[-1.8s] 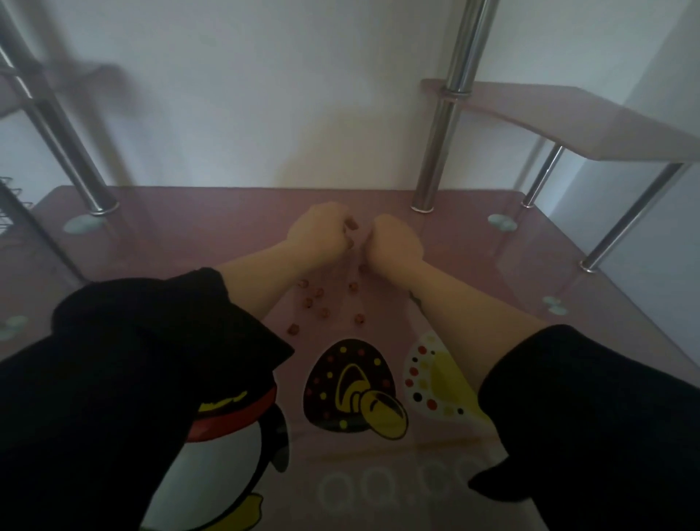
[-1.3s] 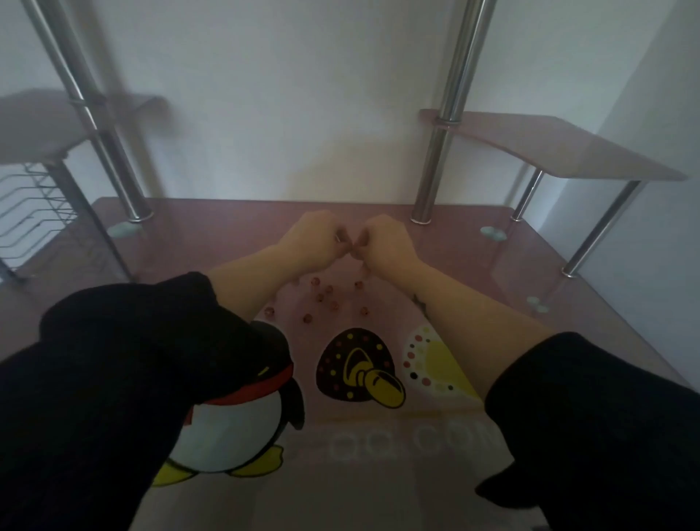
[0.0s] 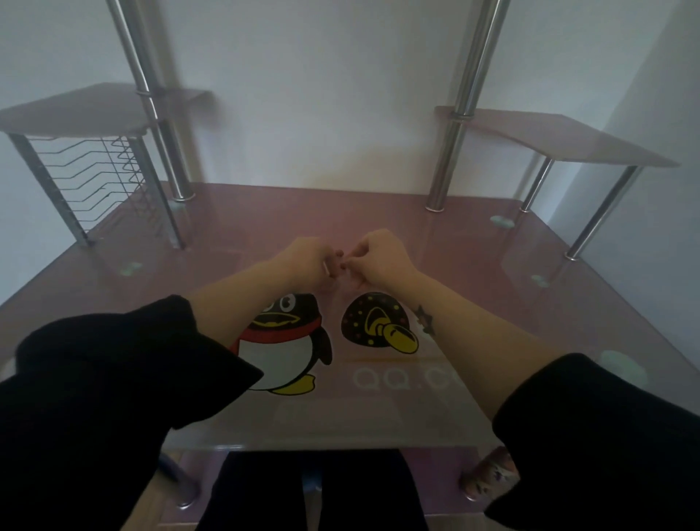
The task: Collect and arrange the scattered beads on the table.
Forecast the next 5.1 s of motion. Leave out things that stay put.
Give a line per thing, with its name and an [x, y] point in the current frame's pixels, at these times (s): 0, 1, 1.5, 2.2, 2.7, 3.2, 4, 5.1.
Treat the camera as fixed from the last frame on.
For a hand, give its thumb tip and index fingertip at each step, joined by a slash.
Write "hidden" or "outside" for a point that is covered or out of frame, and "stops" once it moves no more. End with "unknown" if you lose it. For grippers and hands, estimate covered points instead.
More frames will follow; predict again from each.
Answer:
small dark red bead: [340, 261] [342, 244] [338, 240] [338, 242] [338, 245] [334, 248] hidden hidden
left hand: [332, 278]/[337, 276] [336, 247]/[343, 243] [333, 244]/[339, 241] [334, 246]/[340, 244] [334, 248]/[340, 247] [331, 249]/[336, 248] [334, 247]/[326, 252] [311, 260]/[315, 255]
right hand: [344, 260]/[346, 273] [346, 233]/[345, 240] [345, 234]/[341, 241] [343, 236]/[339, 245] [340, 243]/[344, 229] [334, 248]/[333, 236] [335, 265]/[324, 248] [326, 256]/[326, 262]

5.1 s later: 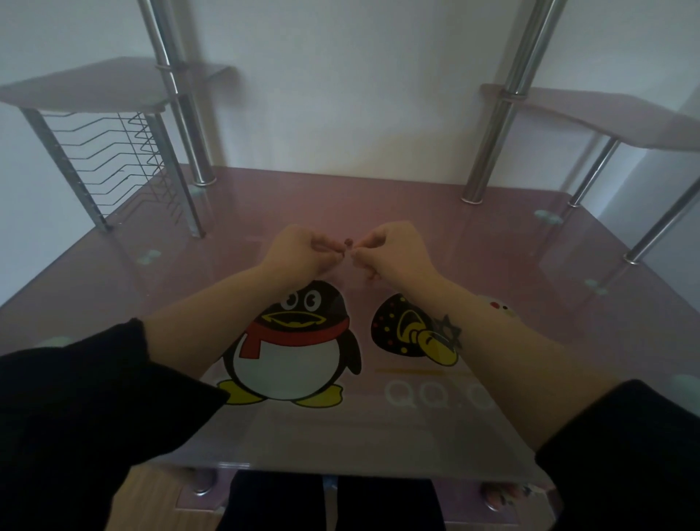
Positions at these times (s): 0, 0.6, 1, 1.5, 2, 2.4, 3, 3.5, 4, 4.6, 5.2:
right hand: [356, 250]/[355, 258] [358, 242]/[357, 248] [356, 241]/[356, 246] [355, 240]/[356, 246] [354, 240]/[355, 247] [355, 242]/[357, 248] [356, 241]/[356, 249] [353, 244]/[351, 249] [351, 245]/[349, 247] [351, 252]/[355, 241] [358, 240]/[348, 236]

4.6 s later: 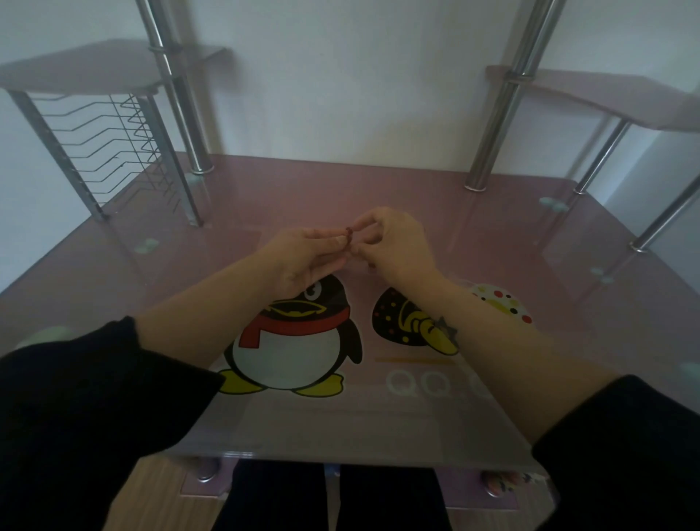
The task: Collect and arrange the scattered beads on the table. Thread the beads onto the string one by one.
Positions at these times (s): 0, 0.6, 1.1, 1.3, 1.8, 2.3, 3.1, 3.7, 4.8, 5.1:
left hand: [346, 242]/[352, 237] [340, 241]/[343, 228] [340, 242]/[344, 233] [341, 243]/[346, 234] [342, 243]/[348, 233] [341, 242]/[347, 233] [337, 244]/[333, 236] [331, 241]/[330, 234] [327, 244]/[329, 238] [327, 247]/[329, 239]
right hand: [352, 240]/[355, 229] [358, 228]/[349, 224] [359, 223]/[355, 223] [357, 221]/[353, 223] [354, 224]/[348, 230] [353, 232]/[345, 226] [342, 240]/[340, 239] [343, 241]/[342, 239] [369, 232]/[359, 229] [343, 235]/[344, 233]

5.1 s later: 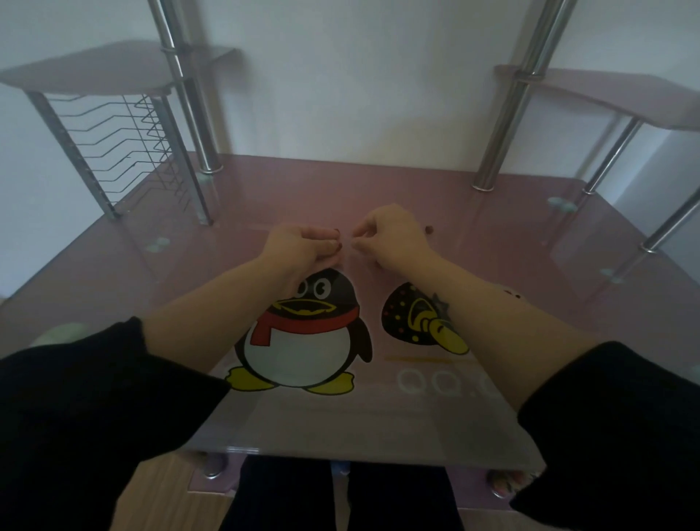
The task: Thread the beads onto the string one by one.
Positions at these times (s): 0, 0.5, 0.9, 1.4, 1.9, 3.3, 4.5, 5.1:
left hand: [336, 246]/[338, 238] [335, 248]/[337, 241] [340, 246]/[344, 238] [342, 241]/[350, 237] [343, 238]/[350, 237] [347, 241]/[354, 238] [343, 239]/[346, 241] [346, 225]/[345, 224]
right hand: [352, 234]/[353, 233] [356, 235]/[360, 249] [357, 236]/[358, 240] [357, 232]/[356, 234] [359, 233]/[358, 240] [351, 244]/[351, 223] [354, 245]/[353, 240] [353, 244]/[348, 234]

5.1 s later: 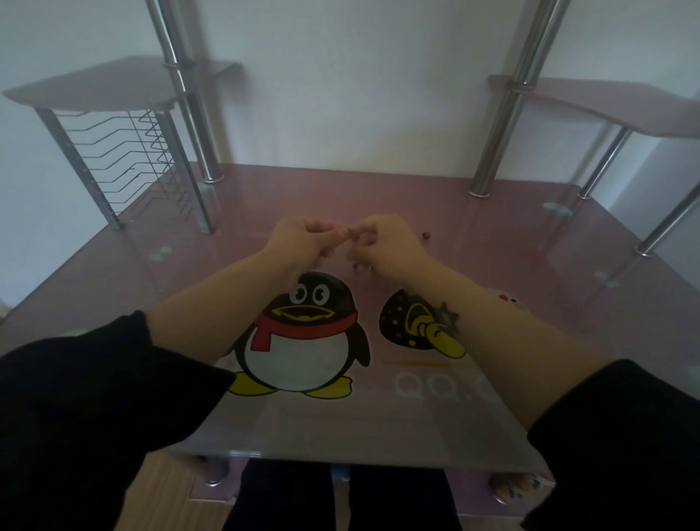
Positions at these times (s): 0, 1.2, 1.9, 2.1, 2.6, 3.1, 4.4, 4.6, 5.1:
small dark red bead: hidden [339, 232] [341, 246] [343, 245] [344, 245] [346, 246] [352, 250] hidden hidden
left hand: [343, 232]/[342, 231] [339, 233]/[336, 234] [333, 252]/[339, 244] [336, 250]/[340, 243] [336, 250]/[342, 243] [339, 249]/[344, 243] [347, 235]/[345, 227] [345, 226]/[342, 219] [337, 229]/[335, 224]
right hand: [351, 251]/[345, 241] [352, 228]/[353, 235] [353, 239]/[355, 243] [353, 237]/[353, 242] [355, 239]/[354, 244] [351, 237]/[350, 243] [352, 247]/[345, 231] [355, 241]/[351, 234] [359, 230]/[358, 240]

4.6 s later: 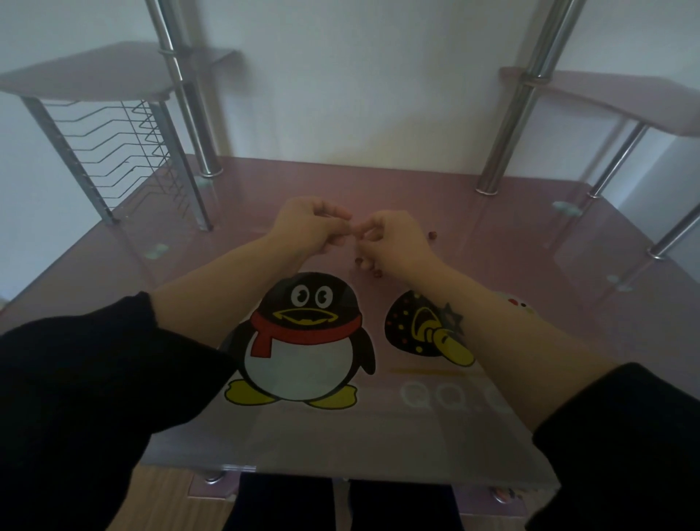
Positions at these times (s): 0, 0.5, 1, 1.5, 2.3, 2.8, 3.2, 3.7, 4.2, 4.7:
small dark red bead: hidden [343, 232] [344, 239] [345, 247] [344, 242] [347, 245] [350, 245] [350, 244] [351, 243] hidden
left hand: [350, 226]/[347, 218] [341, 227]/[338, 223] [347, 239]/[351, 232] [342, 247]/[347, 244] [341, 234]/[347, 241] [344, 240]/[347, 243] [346, 241]/[350, 243] [345, 243]/[351, 244] [345, 242]/[349, 244] [355, 225]/[353, 229]
right hand: [360, 242]/[355, 233] [364, 230]/[362, 239] [361, 229]/[360, 236] [363, 239]/[362, 246] [363, 235]/[363, 239] [363, 234]/[363, 239] [363, 237]/[360, 241] [356, 240]/[353, 241] [355, 241]/[354, 236] [361, 245]/[356, 229]

